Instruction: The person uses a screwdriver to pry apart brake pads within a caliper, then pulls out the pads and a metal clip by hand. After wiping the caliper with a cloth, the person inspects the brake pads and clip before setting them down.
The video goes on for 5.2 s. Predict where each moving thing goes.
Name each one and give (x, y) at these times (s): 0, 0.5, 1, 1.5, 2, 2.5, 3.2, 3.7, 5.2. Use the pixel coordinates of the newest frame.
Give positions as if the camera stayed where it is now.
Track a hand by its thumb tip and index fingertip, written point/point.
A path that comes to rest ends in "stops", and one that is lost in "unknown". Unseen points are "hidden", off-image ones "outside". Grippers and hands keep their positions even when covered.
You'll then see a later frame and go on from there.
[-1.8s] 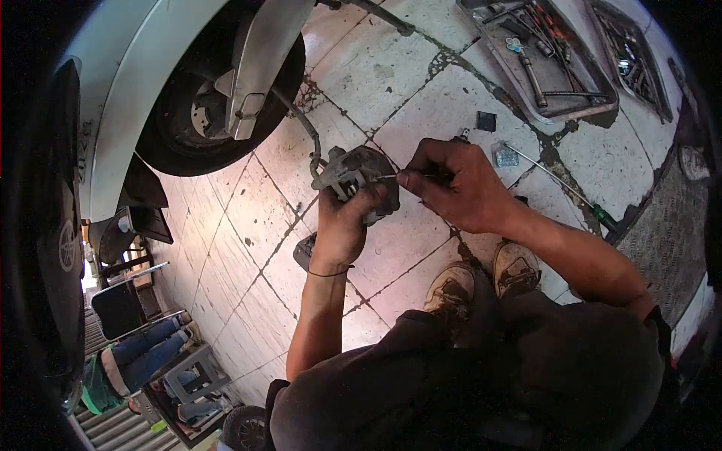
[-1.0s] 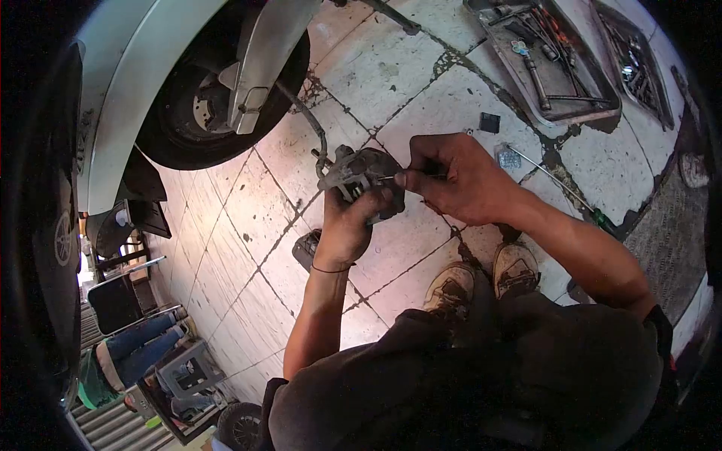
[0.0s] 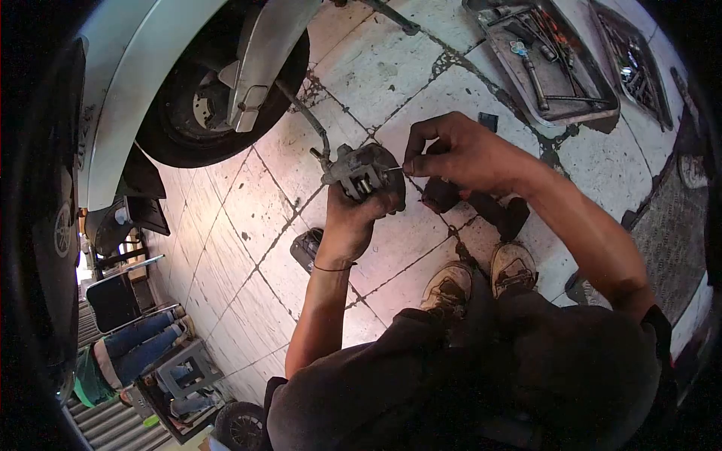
thin metal pick tool: (395, 168) (398, 172) (413, 164) (404, 170) (397, 174) (400, 176) (430, 156) hidden hidden
left hand: (391, 195)/(381, 160) (399, 200)/(384, 161) (410, 200)/(392, 157) (409, 197)/(396, 170) (406, 197)/(395, 180) (404, 197)/(393, 173) (400, 206)/(377, 163) (344, 171)/(370, 147) (322, 169)/(365, 145)
right hand: (413, 162)/(418, 160) (413, 172)/(417, 168) (408, 178)/(416, 169) (404, 175)/(413, 174) (408, 180)/(415, 173) (398, 175)/(401, 179) (431, 160)/(435, 155) (438, 107)/(434, 120) (417, 156)/(427, 151)

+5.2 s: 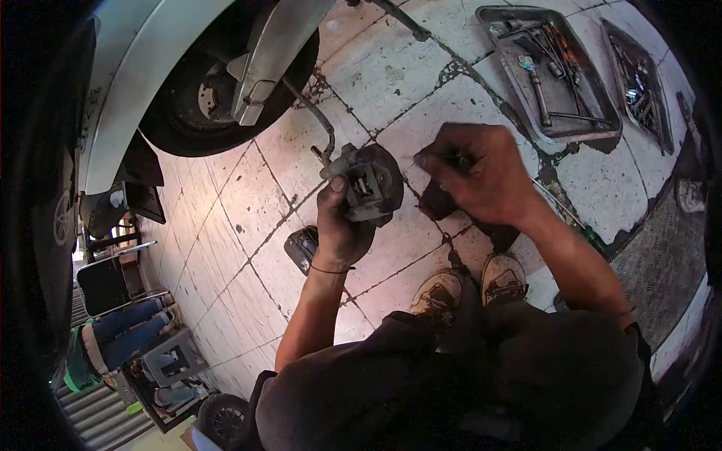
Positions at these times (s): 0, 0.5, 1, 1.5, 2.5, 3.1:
brake caliper: (367, 183) (372, 184) (370, 186) (378, 183) (420, 149) (383, 183)
left hand: (326, 171)/(369, 149) (321, 169)/(374, 153) (363, 187)/(378, 174) (351, 184)/(365, 173) (268, 198)/(276, 212) (364, 194)/(376, 189)
right hand: (421, 166)/(430, 161) (413, 177)/(418, 170) (402, 177)/(408, 168) (401, 172)/(419, 157) (424, 157)/(427, 149) (389, 197)/(395, 189)

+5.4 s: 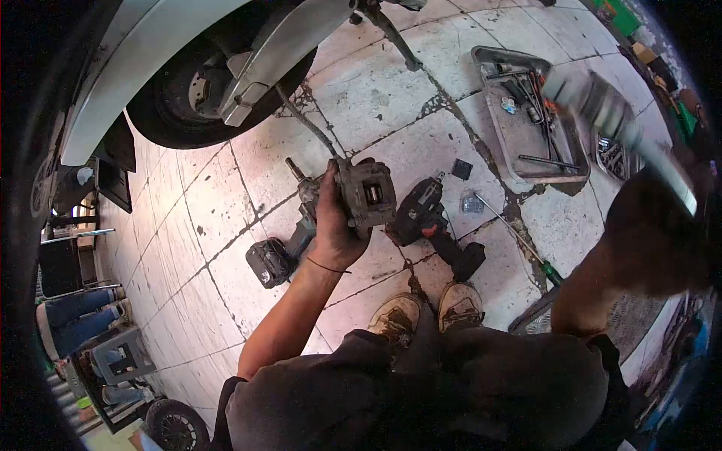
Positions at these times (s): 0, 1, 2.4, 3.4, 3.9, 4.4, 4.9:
brake caliper: (367, 193) (369, 194) (362, 200) (334, 194) (377, 169) (362, 180) (343, 176)
ratchet wrench with socket: (626, 130) (427, 219) (425, 206) (418, 273) stops
worn brake pad: hidden hidden hidden hidden (363, 250) (362, 254) (370, 266)
worn brake pad: hidden hidden hidden hidden hidden (363, 236) (374, 246)
left hand: (327, 162)/(370, 159) (339, 164)/(371, 165) (326, 168)/(368, 171) (325, 189)/(345, 183) (354, 220)/(359, 228) (347, 221)/(361, 229) (364, 237)/(363, 261)
right hand: (592, 149)/(599, 132) (395, 247)/(385, 237) (379, 194)/(380, 181) (340, 222)/(361, 162) (375, 192)/(383, 156) (371, 202)/(381, 164) (384, 278)/(377, 259)

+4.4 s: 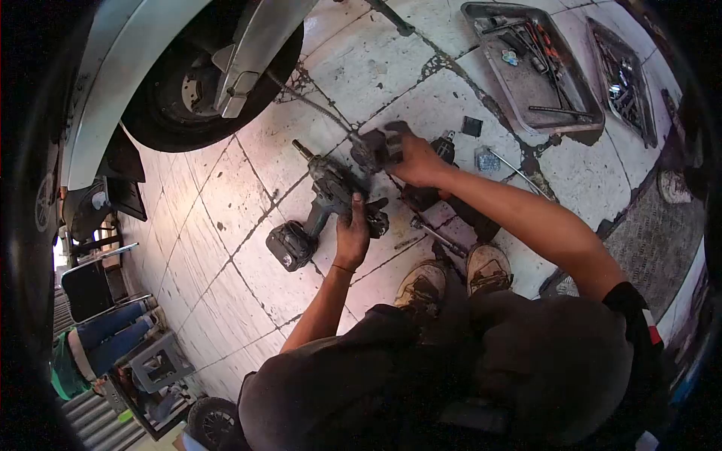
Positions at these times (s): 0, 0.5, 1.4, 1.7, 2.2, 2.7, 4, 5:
brake caliper: (371, 150) (351, 148) stops
worn brake pad: (378, 223) (388, 237) (390, 229) (380, 227) (387, 222) hidden (362, 232) (362, 232)
worn brake pad: (378, 205) (390, 215) (412, 232) (421, 226) hidden hidden (389, 222) (389, 222)
small clear plastic bag: (487, 160) (487, 160) (487, 160) (487, 160) (487, 160) (480, 159) (434, 240) (346, 231)
left hand: (358, 191)/(375, 198) (380, 207)/(382, 232) (382, 217)/(384, 229) (374, 220)/(373, 223) (376, 225)/(375, 214) (422, 208)/(421, 193) (430, 253)/(426, 245) (374, 254)/(365, 259)
right hand: (381, 169)/(387, 131) (404, 247)/(396, 227) (413, 237)/(410, 222) (423, 238)/(417, 222) (462, 195)/(460, 181) (478, 170)/(490, 150) (433, 258)/(434, 214) (449, 280)/(448, 249)

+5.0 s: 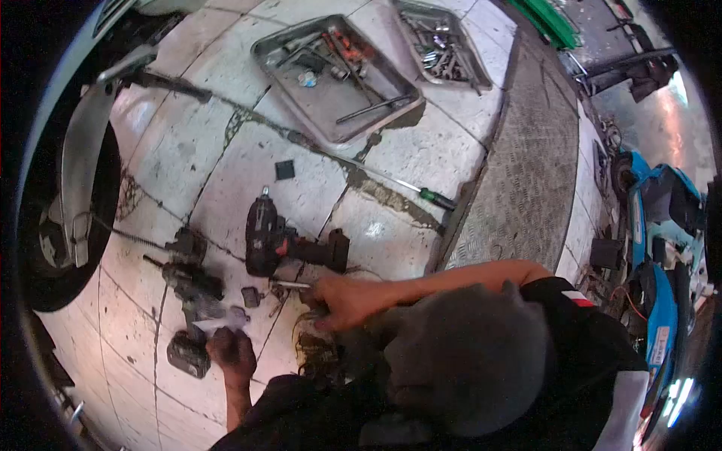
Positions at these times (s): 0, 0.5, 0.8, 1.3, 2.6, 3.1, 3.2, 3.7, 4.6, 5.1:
small clear plastic bag: (220, 324) (272, 301) (260, 293) (243, 292) (255, 251) (312, 208) stops
new grooved brake pad: hidden hidden hidden hidden hidden (306, 141) (306, 141) (300, 144) (281, 276) (274, 284)
new brake pad with metal clip: hidden hidden hidden hidden (245, 298) (265, 301) (260, 301) (170, 257) (270, 297) (268, 302)
left hand: (251, 333)/(246, 342) (266, 327)/(264, 333) (242, 315)/(246, 294) (222, 282)/(249, 265) (225, 278)/(247, 259) (246, 288)/(264, 276) (244, 293)/(257, 279) (178, 259)/(158, 237) (271, 303)/(264, 297) (270, 310)/(262, 298)
right hand: (319, 330)/(305, 302) (278, 298)/(263, 279) (274, 286)/(272, 270) (254, 294)/(247, 279) (257, 267)/(253, 252) (335, 194)/(332, 182) (337, 183)/(330, 166) (311, 153)/(308, 139) (285, 262)/(275, 254) (278, 286)/(270, 261)

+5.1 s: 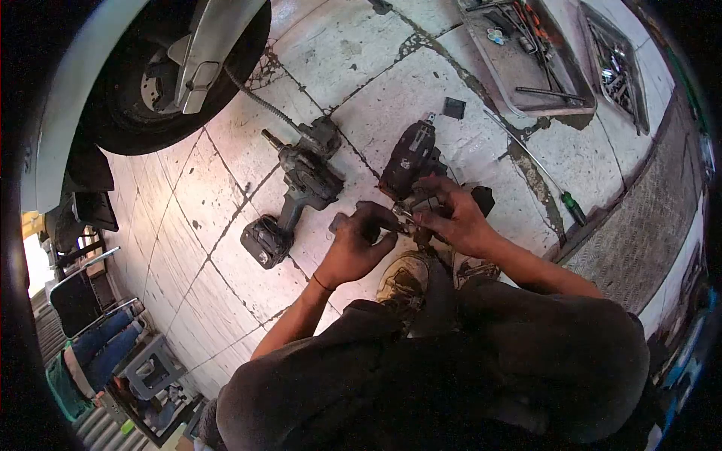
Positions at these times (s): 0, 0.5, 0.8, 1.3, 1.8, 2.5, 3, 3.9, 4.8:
new grooved brake pad: (424, 210) (415, 218) (408, 191) (386, 185) (388, 190) (388, 197) (391, 194) (394, 199) (362, 166)
new brake pad with metal clip: (395, 224) (388, 230) (378, 215) (356, 197) (361, 197) (368, 203) (365, 202) (368, 205) (344, 187)
left hand: (393, 234)/(390, 218) (392, 236)/(389, 203) (370, 210)/(375, 192) (345, 188)/(349, 179) (345, 186)/(353, 181) (360, 192)/(364, 190) (354, 193)/(358, 190) (355, 198)/(359, 197) (328, 158)/(356, 151)
right hand: (417, 213)/(417, 186) (417, 230)/(403, 196) (401, 198)/(403, 171) (395, 191)/(390, 152) (396, 198)/(390, 178) (395, 200)/(387, 192) (399, 197)/(391, 186) (403, 204)/(390, 187) (369, 201)/(375, 156)

